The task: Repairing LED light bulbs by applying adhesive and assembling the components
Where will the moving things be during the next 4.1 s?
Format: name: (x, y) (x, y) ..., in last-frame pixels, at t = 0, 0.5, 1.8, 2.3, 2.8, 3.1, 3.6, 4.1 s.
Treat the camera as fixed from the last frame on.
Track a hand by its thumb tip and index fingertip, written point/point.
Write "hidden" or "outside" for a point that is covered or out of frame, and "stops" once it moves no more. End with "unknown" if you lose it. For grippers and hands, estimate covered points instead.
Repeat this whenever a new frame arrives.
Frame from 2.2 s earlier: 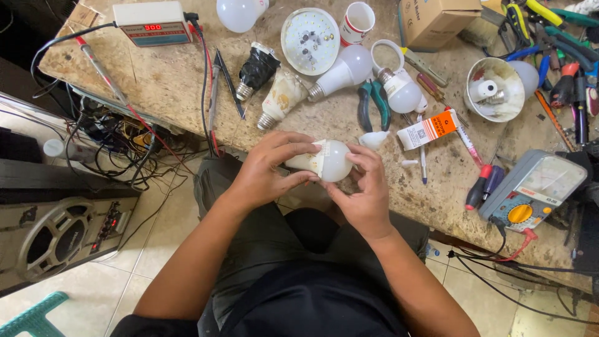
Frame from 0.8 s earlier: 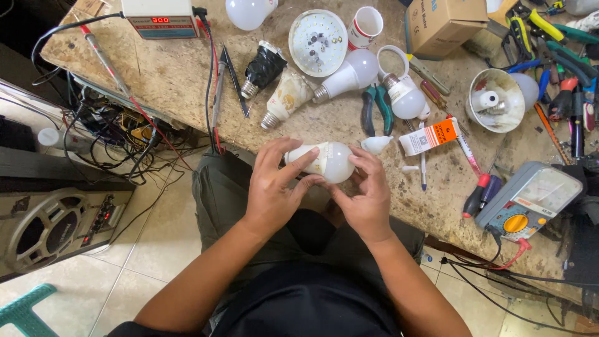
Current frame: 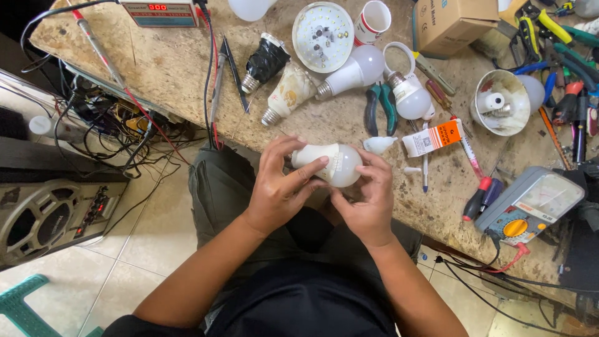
white LED bulb with stained housing: (328, 163) (328, 163) (338, 156) (339, 152) stops
left hand: (328, 181)/(326, 159) (326, 181)/(327, 157) (338, 173)/(339, 142) (340, 171)/(337, 143) (342, 167)/(338, 139) (344, 168)/(340, 145) (350, 176)/(348, 144) (353, 175)/(353, 153)
right hand: (326, 183)/(360, 169) (329, 181)/(360, 171) (333, 179)/(369, 156) (337, 177)/(369, 153) (341, 176)/(370, 151) (341, 175)/(370, 150) (359, 174)/(373, 150) (361, 171)/(372, 148)

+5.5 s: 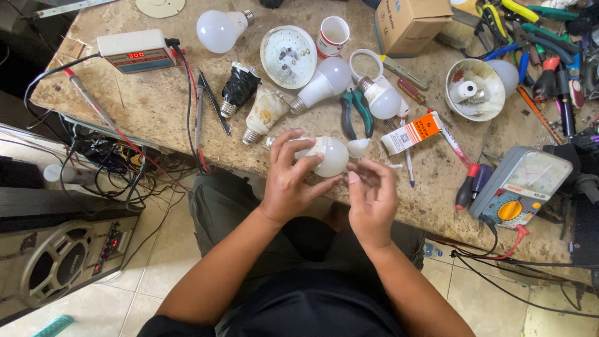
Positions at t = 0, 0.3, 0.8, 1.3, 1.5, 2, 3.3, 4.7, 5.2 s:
small white glue bottle: (358, 147) (358, 147) (385, 146) (367, 160) (365, 161) (364, 160) (367, 163) stops
right hand: (353, 178)/(362, 159) (352, 160)/(367, 141) (384, 154)/(387, 142) (362, 164)/(369, 151) (360, 164)/(364, 151) (360, 161)/(364, 150) (364, 164)/(368, 152) (364, 168)/(371, 156) (360, 168)/(368, 156)

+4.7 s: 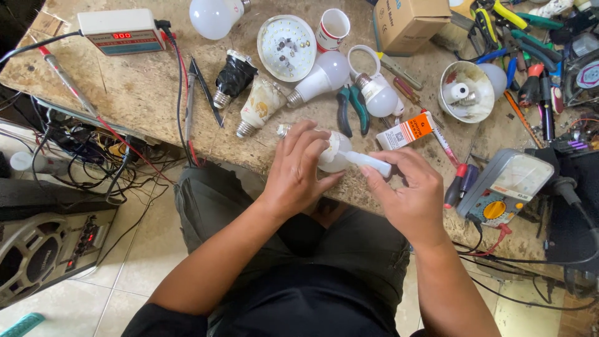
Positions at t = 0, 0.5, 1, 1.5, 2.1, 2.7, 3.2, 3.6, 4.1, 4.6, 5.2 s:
small white glue bottle: (370, 163) (367, 162) (367, 166) (364, 169) (364, 167) (365, 164) (368, 161) (370, 161) (371, 160) (370, 170) (399, 165)
right hand: (366, 166)/(372, 153) (362, 166)/(369, 153) (361, 169)/(367, 158) (360, 172)/(365, 161) (359, 170)/(366, 159) (360, 166)/(366, 156) (364, 165)/(373, 153) (365, 164)/(373, 153) (367, 164)/(374, 154) (364, 172)/(372, 162) (391, 172)/(407, 162)

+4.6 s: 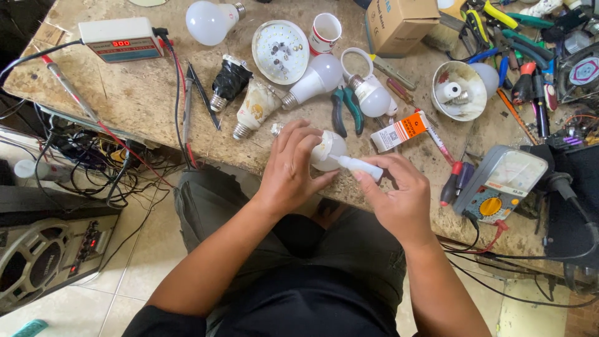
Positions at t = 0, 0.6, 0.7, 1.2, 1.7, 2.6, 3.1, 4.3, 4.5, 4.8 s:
white LED bulb with stained housing: (317, 147) (322, 152) (322, 151) (323, 150) (320, 152) (317, 168) (321, 175) (323, 169) stops
small white glue bottle: (361, 168) (391, 163) (390, 169) (375, 170) (371, 160) stops
left hand: (337, 169)/(320, 139) (344, 177)/(317, 153) (345, 176)/(317, 154) (344, 173)/(315, 159) (337, 174)/(313, 171) (341, 196)/(302, 192) (345, 204)/(318, 205) (305, 165)/(305, 137) (304, 170)/(304, 146) (305, 171)/(310, 145)
right hand: (356, 170)/(363, 160) (384, 170)/(400, 160) (377, 178)/(396, 168) (359, 173)/(377, 165) (355, 163)/(388, 136) (336, 196)/(353, 155) (338, 202)/(357, 162) (329, 200)/(356, 171) (334, 200)/(356, 172) (336, 198)/(343, 177)

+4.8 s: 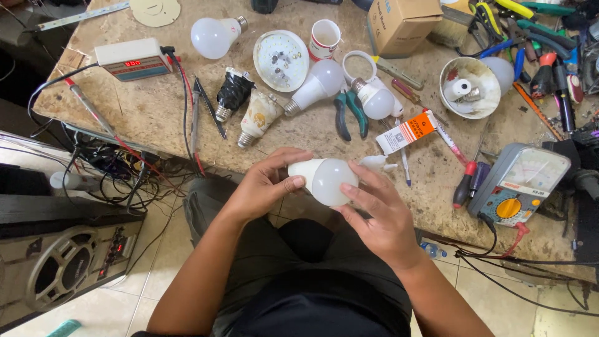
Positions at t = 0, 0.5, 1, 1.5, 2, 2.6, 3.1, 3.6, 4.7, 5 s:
white LED bulb with stained housing: (324, 179) (322, 173) (317, 175) (327, 166) (326, 165) (328, 166) (327, 164) (324, 161) (392, 39) (392, 45)
left hand: (304, 178)/(310, 152) (307, 174)/(307, 151) (304, 181)/(299, 158) (302, 164)/(307, 161) (300, 162)/(309, 167) (302, 163)/(308, 171) (304, 163)/(309, 172) (300, 155)/(305, 166) (371, 49)/(347, 39) (374, 50)/(349, 42)
right hand: (336, 204)/(340, 184) (338, 199)/(352, 168) (334, 199)/(356, 165) (336, 181)/(353, 139) (334, 186)/(349, 135) (338, 187)/(350, 134) (341, 183)/(350, 134) (335, 179)/(346, 131) (410, 58)/(442, 10) (408, 64)/(435, 21)

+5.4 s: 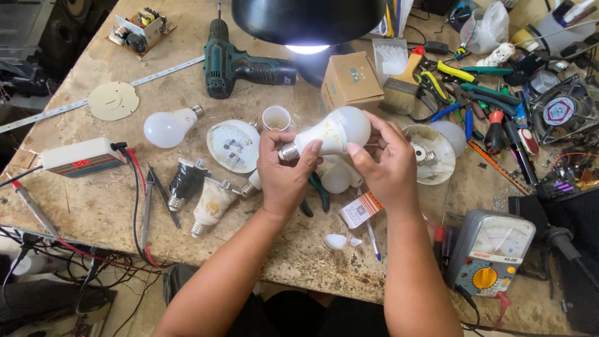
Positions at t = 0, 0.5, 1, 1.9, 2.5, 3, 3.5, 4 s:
white LED bulb with stained housing: (331, 134) (333, 137) (333, 139) (336, 134) (347, 135) stops
left hand: (316, 139)/(291, 136) (306, 144)/(282, 142) (307, 145)/(282, 142) (315, 141)/(295, 132) (323, 153)/(315, 135) (324, 152)/(322, 140) (323, 150)/(322, 143) (307, 141)/(323, 149)
right hand: (351, 146)/(365, 114) (351, 148)/(368, 116) (351, 149)/(367, 116) (371, 141)/(377, 114) (388, 134)/(387, 113) (387, 136)/(386, 117) (389, 136)/(390, 116) (371, 150)/(379, 116)

